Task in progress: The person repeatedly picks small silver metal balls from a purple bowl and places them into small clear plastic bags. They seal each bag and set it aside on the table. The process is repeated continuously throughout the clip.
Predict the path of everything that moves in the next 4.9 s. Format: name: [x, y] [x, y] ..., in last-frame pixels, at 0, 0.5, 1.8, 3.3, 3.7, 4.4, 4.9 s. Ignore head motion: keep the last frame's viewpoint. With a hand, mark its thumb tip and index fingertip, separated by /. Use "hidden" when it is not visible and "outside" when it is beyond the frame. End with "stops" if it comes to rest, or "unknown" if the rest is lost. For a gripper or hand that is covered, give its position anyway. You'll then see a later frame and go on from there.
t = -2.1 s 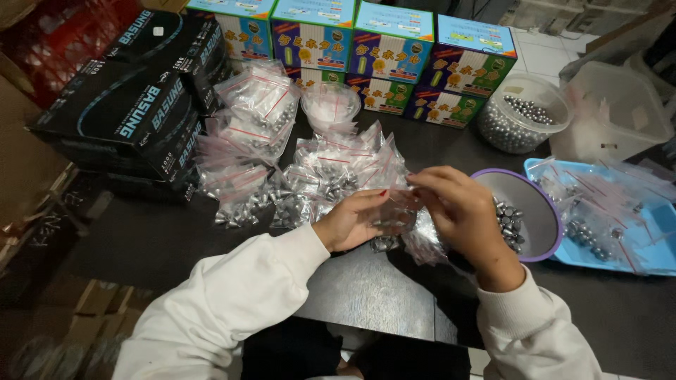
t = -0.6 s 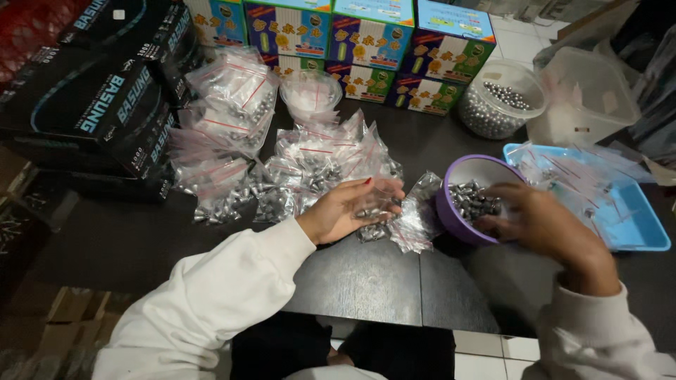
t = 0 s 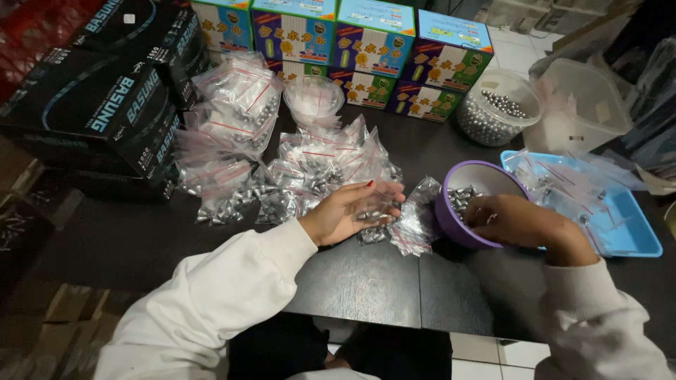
left hand: [375, 183]/[400, 190] [374, 181]/[399, 189] [373, 181]/[396, 181] [377, 185]/[397, 186] [372, 177]/[387, 171] [386, 192]/[381, 194] [388, 196]/[380, 195]
right hand: [482, 234]/[469, 228] [468, 232]/[463, 233] [423, 177]/[417, 174] [398, 188]/[402, 178] [387, 190]/[394, 163] [393, 193]/[392, 195] [389, 198]/[391, 194]

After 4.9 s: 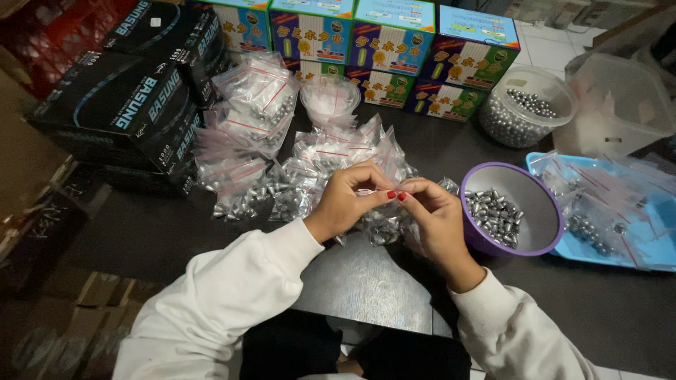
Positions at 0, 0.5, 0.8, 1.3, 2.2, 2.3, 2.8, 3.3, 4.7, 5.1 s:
small clear zip bag: [384, 210] [386, 213] [388, 211] [389, 216] [387, 209] [388, 208] [364, 167] hidden hidden hidden
small clear zip bag: hidden hidden hidden hidden hidden hidden [415, 229] [423, 218] [393, 207] [398, 203]
left hand: [397, 195]/[389, 194] [394, 192]/[390, 192] [393, 189]/[390, 189] [394, 195]/[390, 196] [388, 178]/[383, 182] [388, 180]/[383, 181] [350, 149]/[345, 150] [381, 188]/[383, 178] [398, 230]/[410, 187] [402, 216]/[405, 181]
right hand: [399, 198]/[402, 194] [396, 197]/[397, 193] [401, 193]/[401, 191] [393, 199]/[396, 198] [399, 195]/[406, 194] [401, 195]/[407, 195] [397, 242]/[408, 236] [417, 195]/[438, 189] [396, 201]/[417, 186] [409, 194]/[430, 181]

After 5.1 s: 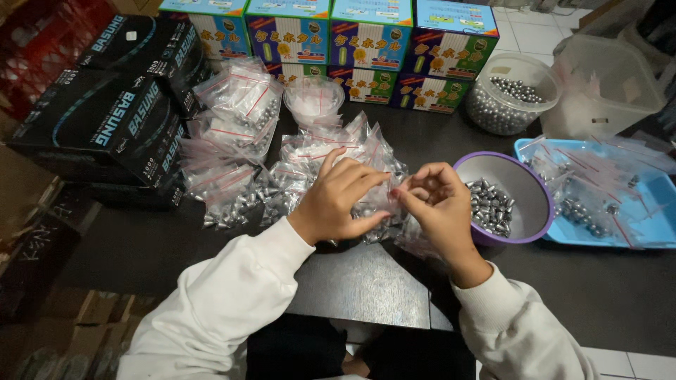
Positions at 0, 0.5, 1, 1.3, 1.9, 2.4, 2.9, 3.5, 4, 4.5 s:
small clear zip bag: [384, 201] [382, 202] [376, 205] [372, 210] [369, 187] [368, 187] [367, 186] [364, 186] [367, 189] [368, 193]
left hand: [389, 213]/[389, 178] [390, 216]/[389, 180] [385, 220]/[390, 184] [392, 234]/[393, 188] [381, 202]/[391, 173] [348, 162]/[391, 170] [351, 164]/[390, 174] [350, 163]/[390, 173] [353, 164]/[390, 174] [356, 169]/[395, 180]
right hand: [396, 191]/[416, 176] [399, 197]/[403, 192] [390, 208]/[382, 200] [379, 216]/[381, 199] [463, 189]/[463, 172] [467, 221]/[471, 188] [458, 215]/[459, 194] [466, 215]/[462, 206] [461, 210]/[461, 208] [487, 186]/[482, 181]

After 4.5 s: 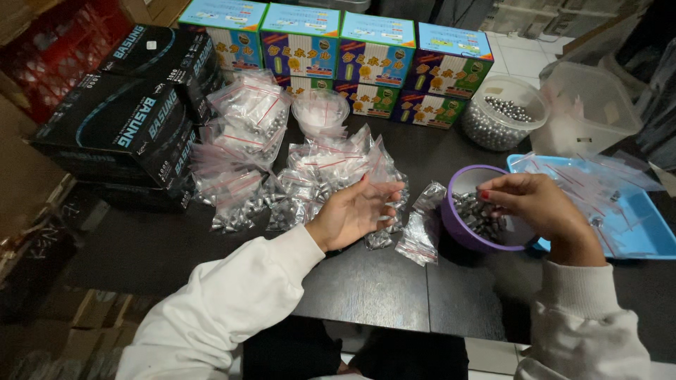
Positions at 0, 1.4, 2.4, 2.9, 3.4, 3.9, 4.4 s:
small clear zip bag: [377, 198] [384, 206] stops
handful of silver metal balls: [490, 208] [406, 179] [404, 191] [403, 190] [404, 182] [382, 219] [385, 215]
left hand: [367, 175]/[402, 187] [379, 185]/[399, 188] [382, 188]/[399, 193] [383, 187]/[400, 194] [385, 187]/[402, 193] [383, 186]/[398, 191] [377, 181]/[400, 188]
right hand: [486, 196]/[482, 191] [410, 172]/[401, 165] [403, 186]/[399, 175] [402, 184]/[400, 175] [401, 172]/[402, 165] [408, 165]/[410, 151] [390, 178]/[383, 165]

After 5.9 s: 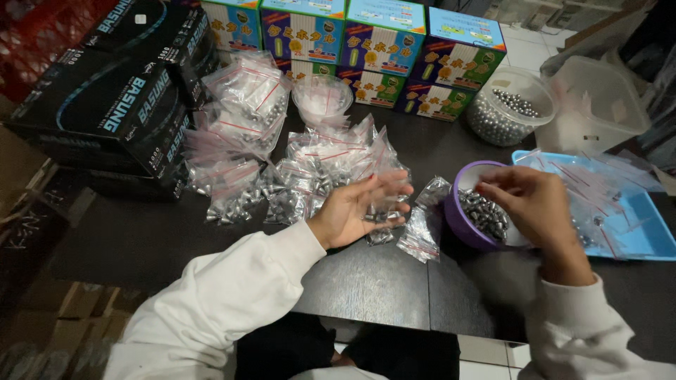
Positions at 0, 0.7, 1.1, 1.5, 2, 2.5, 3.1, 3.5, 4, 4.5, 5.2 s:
small clear zip bag: [387, 198] [388, 206] [409, 189] [413, 185] [392, 174] [399, 167] [395, 169] [398, 177] [395, 194] [390, 206] [386, 211]
left hand: [378, 176]/[405, 174] [386, 185]/[408, 187] [404, 214]/[407, 183] [405, 203]/[408, 195] [395, 194]/[392, 178] [392, 183]/[391, 166] [390, 190]/[389, 169] [395, 187]/[394, 180] [396, 190]/[397, 183] [391, 192]/[392, 191] [392, 203]/[392, 198]
right hand: [479, 188]/[482, 181] [405, 201]/[405, 189] [424, 177]/[425, 179] [432, 174]/[433, 176] [397, 197]/[398, 178] [404, 186]/[401, 177] [410, 186]/[402, 178] [405, 190]/[402, 187] [405, 193]/[404, 189] [401, 199]/[399, 196] [394, 204]/[396, 198]

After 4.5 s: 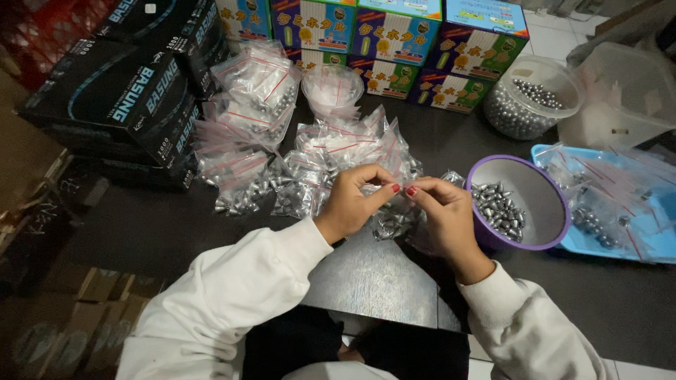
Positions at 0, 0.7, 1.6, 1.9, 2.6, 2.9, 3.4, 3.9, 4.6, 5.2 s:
small clear zip bag: [397, 201] [392, 206] [393, 197] [365, 164] hidden hidden hidden hidden hidden hidden
small clear zip bag: hidden hidden hidden hidden [419, 218] [425, 209] [425, 192] [400, 209] [400, 206] [394, 216]
left hand: [398, 186]/[399, 185] [399, 197]/[398, 192] [392, 173]/[394, 175] [360, 140]/[363, 143] [368, 164]/[376, 148] [397, 209]/[402, 202] [414, 211]/[408, 205] [401, 193]/[399, 196] [411, 214]/[415, 185] [411, 238]/[417, 199]
right hand: [408, 193]/[407, 190] [402, 198]/[403, 192] [412, 188]/[411, 186] [446, 185]/[441, 184] [421, 242]/[414, 221] [422, 201]/[446, 194] [407, 209]/[434, 203] [403, 203]/[402, 198] [411, 205]/[408, 196] [402, 221]/[404, 207]

